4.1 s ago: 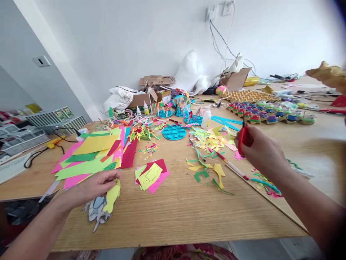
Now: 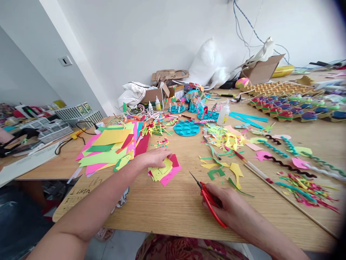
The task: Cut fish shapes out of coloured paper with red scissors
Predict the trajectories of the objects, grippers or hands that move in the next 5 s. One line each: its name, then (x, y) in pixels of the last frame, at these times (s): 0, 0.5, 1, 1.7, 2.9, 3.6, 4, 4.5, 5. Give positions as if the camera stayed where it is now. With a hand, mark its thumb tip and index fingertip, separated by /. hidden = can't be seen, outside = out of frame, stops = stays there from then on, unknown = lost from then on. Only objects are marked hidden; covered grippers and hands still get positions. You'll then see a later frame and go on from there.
red scissors: (208, 199) (208, 198) (216, 177) (209, 163) (206, 200) (205, 199) (205, 200) (209, 201) (208, 200)
yellow paper with drawn fish outline: (163, 169) (164, 168) (173, 159) (177, 161) (174, 160) (174, 161) (174, 161) (177, 162) (177, 164)
left hand: (163, 165)/(170, 160) (165, 160)/(164, 163) (167, 153)/(164, 154) (191, 168)/(190, 169) (187, 165)/(189, 166) (188, 166)/(188, 165) (187, 166)/(189, 168) (190, 168)/(193, 169) (191, 169)/(193, 171)
right hand: (205, 199)/(210, 207) (203, 198)/(209, 207) (201, 182)/(202, 180) (190, 164)/(196, 163) (194, 188)/(201, 206) (194, 188)/(203, 208) (193, 189)/(202, 208) (196, 188)/(205, 209) (196, 189)/(207, 210)

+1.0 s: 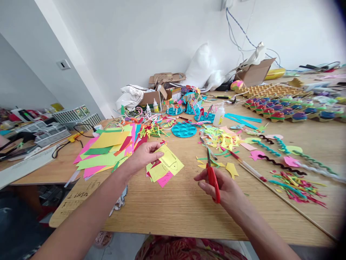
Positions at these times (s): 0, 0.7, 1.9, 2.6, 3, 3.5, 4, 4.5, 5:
red scissors: (212, 177) (204, 163) (202, 199) (201, 198) (201, 200) (204, 200) (204, 199) (203, 201) (203, 202)
left hand: (164, 154)/(162, 155) (187, 169)/(186, 169) (183, 166)/(185, 166) (184, 166)/(184, 166) (183, 166)/(185, 168) (186, 168)/(189, 170) (187, 169)/(189, 171) stops
right hand: (198, 182)/(198, 180) (186, 164)/(192, 164) (190, 188)/(197, 206) (190, 188)/(199, 207) (190, 188)/(198, 207) (192, 188)/(201, 208) (192, 189)/(203, 209) (192, 190)/(200, 210) (192, 190)/(200, 209)

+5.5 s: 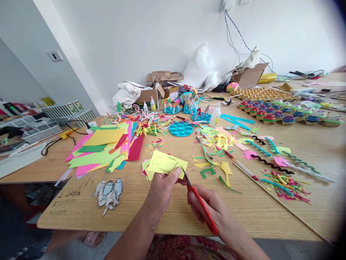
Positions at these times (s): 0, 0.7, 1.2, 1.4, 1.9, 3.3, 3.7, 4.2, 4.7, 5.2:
yellow paper with drawn fish outline: (168, 164) (170, 166) (169, 166) (168, 167) (170, 168) (172, 169) stops
right hand: (186, 189)/(197, 210) (188, 191)/(198, 212) (189, 192)/(200, 213) (187, 193)/(198, 213) (189, 192)/(200, 213) (188, 196)/(203, 216) stops

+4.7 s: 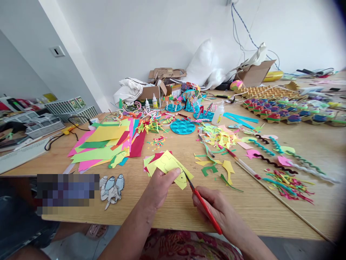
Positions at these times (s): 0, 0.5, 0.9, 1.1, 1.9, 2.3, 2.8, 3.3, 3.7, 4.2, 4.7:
red scissors: (201, 201) (201, 200) (201, 201) (202, 201) (205, 205) (204, 205) (203, 203) (204, 205) (206, 206) (207, 206) (209, 207)
yellow paper with drawn fish outline: (174, 168) (175, 167) (175, 167) (175, 166) (180, 169) (182, 169) (181, 169) (179, 169) (181, 171) (183, 172) (185, 173)
left hand: (182, 169)/(182, 168) (184, 169)/(182, 170) (184, 168)/(182, 169) (184, 166)/(181, 169) (184, 165)/(188, 174) (186, 165)/(186, 172) (186, 166)/(185, 173) (186, 167)/(183, 174) (187, 167)/(184, 176) (187, 169)/(185, 177) (188, 169)/(187, 173)
right hand: (189, 194)/(202, 211) (191, 192)/(204, 210) (189, 192)/(201, 210) (190, 190)/(200, 211) (192, 189)/(193, 207) (192, 190)/(194, 209) (191, 190)/(194, 210) (190, 188)/(192, 206) (193, 188)/(194, 208) (193, 188)/(187, 201) (195, 188)/(197, 207)

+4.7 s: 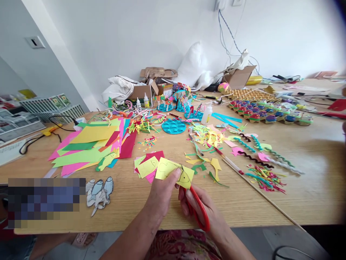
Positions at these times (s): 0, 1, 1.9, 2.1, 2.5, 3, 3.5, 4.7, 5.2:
left hand: (178, 168)/(177, 173) (179, 168)/(178, 167) (179, 171)/(179, 172) (179, 172)/(178, 173) (180, 173)/(179, 170) (178, 176)/(177, 172) (176, 177)/(175, 173) (177, 172)/(179, 170) (183, 173)/(182, 171)
right hand: (184, 187)/(186, 205) (186, 186)/(188, 206) (184, 189)/(189, 213) (185, 190)/(190, 214) (184, 192)/(192, 214) (183, 195)/(193, 214) (181, 196)/(192, 215) (182, 192)/(191, 212) (184, 192)/(191, 213)

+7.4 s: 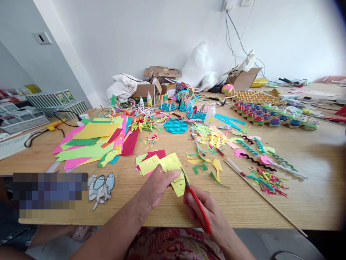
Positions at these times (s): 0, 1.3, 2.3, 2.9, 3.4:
yellow paper with drawn fish outline: (174, 173) (174, 174) (172, 174) (174, 176) (179, 178)
left hand: (184, 172)/(185, 172) (187, 171)/(191, 168) (182, 173)/(181, 173) (183, 168)/(180, 173) (185, 170)/(183, 177)

